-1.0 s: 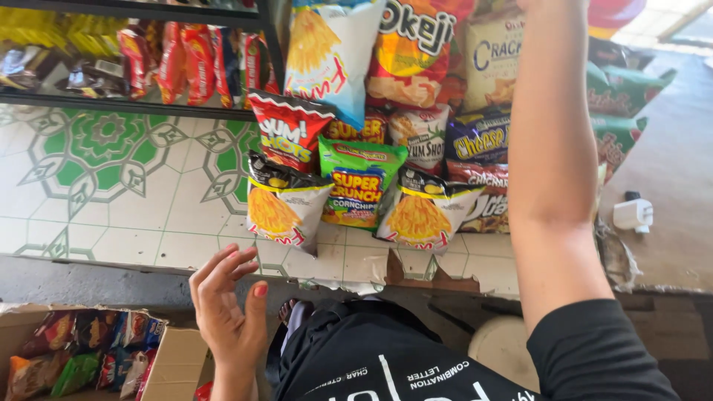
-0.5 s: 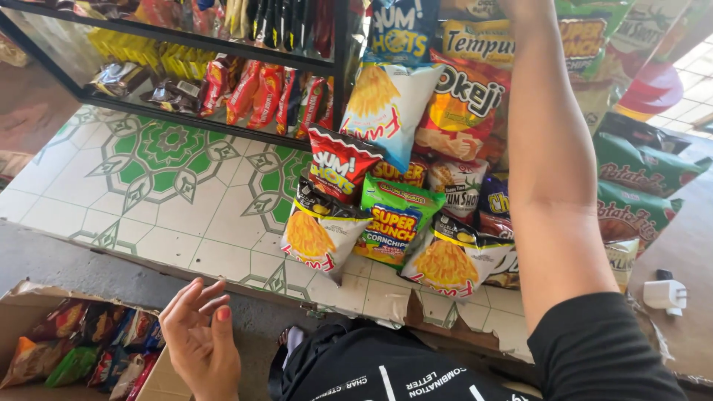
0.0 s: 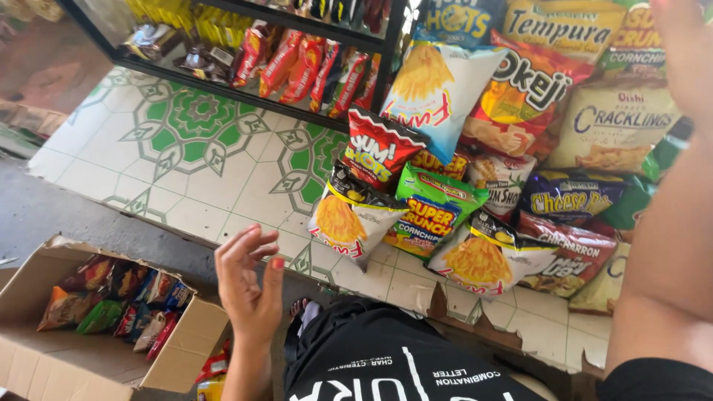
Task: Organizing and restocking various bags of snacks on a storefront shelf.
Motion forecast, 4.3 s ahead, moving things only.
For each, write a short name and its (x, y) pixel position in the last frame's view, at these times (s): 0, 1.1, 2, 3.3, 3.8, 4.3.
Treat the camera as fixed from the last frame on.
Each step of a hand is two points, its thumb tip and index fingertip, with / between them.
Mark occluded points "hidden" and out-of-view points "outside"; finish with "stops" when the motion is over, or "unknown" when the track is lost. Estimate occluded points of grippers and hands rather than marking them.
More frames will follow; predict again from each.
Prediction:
white and black Funky snack bag: (351, 217) (351, 217) (351, 217) (351, 217) (351, 217) (357, 235)
left hand: (277, 255)/(256, 232) (241, 242)/(233, 217) (317, 266)/(297, 204) (363, 280)/(293, 241) (316, 253)/(270, 230) (364, 253)/(311, 192)
right hand: (667, 10)/(654, 18) (471, 277)/(501, 269) (501, 289)/(527, 251) unknown

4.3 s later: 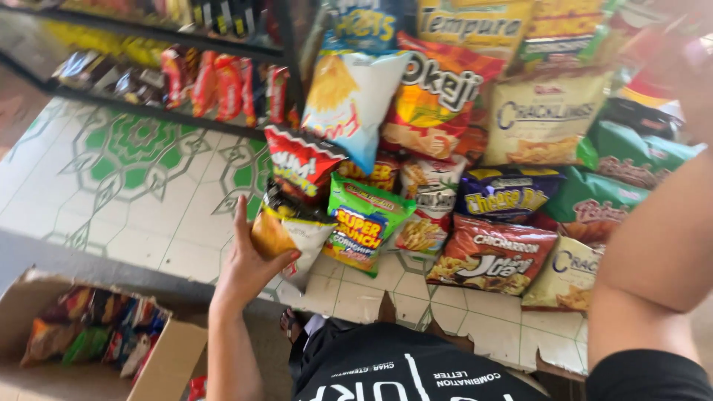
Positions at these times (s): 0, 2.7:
left hand: (296, 254)/(239, 197) (254, 282)/(191, 248)

